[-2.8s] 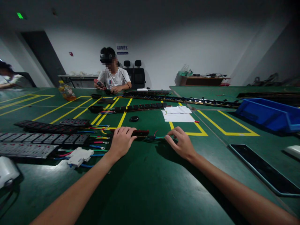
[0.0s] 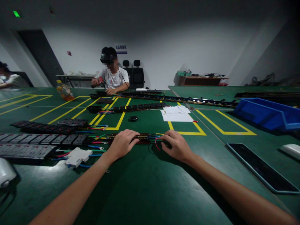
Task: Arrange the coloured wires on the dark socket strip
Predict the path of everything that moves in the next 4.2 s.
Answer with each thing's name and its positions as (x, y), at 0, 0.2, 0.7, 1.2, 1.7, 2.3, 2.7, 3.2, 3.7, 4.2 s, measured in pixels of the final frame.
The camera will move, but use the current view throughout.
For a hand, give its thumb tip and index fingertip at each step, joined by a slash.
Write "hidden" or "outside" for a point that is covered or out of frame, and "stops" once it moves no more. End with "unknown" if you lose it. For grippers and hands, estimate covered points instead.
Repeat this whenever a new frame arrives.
right hand: (164, 142)/(159, 140) (167, 140)/(161, 138) (167, 139)/(166, 137) (170, 138)/(169, 135) (168, 134)/(164, 130) (169, 134)/(164, 127) (169, 135)/(165, 127) (169, 131)/(167, 135) (168, 134)/(164, 128) (168, 134)/(165, 131)

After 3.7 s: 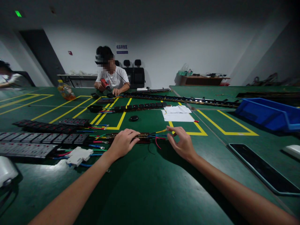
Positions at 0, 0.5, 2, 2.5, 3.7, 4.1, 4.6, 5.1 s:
right hand: (169, 134)/(165, 128) (169, 133)/(166, 131) (170, 135)/(166, 128) (173, 129)/(171, 133) (170, 131)/(168, 130) (170, 131)/(169, 131) (171, 131)/(168, 131) (169, 131)/(169, 131)

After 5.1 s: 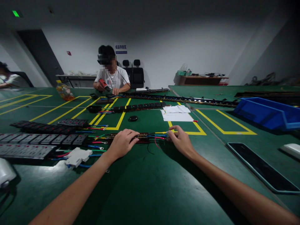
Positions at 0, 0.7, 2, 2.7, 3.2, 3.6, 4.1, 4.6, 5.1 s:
right hand: (168, 131)/(168, 131) (165, 136)/(162, 128) (168, 132)/(169, 138) (167, 132)/(169, 140) (169, 133)/(166, 136) (169, 134)/(167, 134) (168, 134)/(167, 134) (166, 135)/(164, 136) (163, 139)/(161, 136)

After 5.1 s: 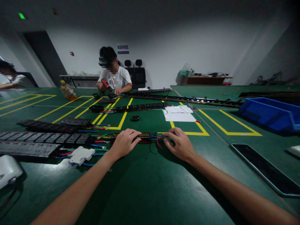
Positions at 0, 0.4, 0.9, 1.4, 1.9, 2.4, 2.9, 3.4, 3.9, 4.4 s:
right hand: (165, 139)/(163, 136) (165, 139)/(162, 135) (165, 139)/(163, 136) (165, 140)/(160, 135) (164, 141)/(158, 135) (167, 137)/(163, 131) (171, 130)/(170, 134) (170, 132)/(170, 134) (171, 131)/(170, 133) (171, 132)/(167, 127)

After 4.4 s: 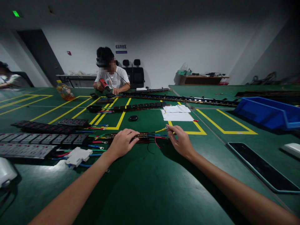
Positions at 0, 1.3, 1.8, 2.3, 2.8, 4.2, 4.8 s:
right hand: (169, 132)/(165, 127) (168, 132)/(165, 128) (164, 137)/(159, 132) (163, 137)/(157, 132) (164, 137)/(158, 133) (166, 139)/(159, 137) (166, 139)/(157, 137)

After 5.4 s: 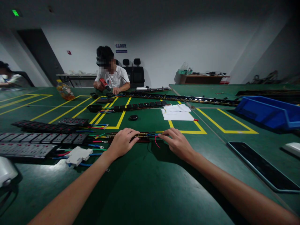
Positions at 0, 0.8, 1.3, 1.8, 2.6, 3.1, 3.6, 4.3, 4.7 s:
right hand: (167, 138)/(158, 136) (166, 138)/(160, 134) (171, 134)/(169, 131) (171, 131)/(169, 130) (168, 132)/(167, 131) stops

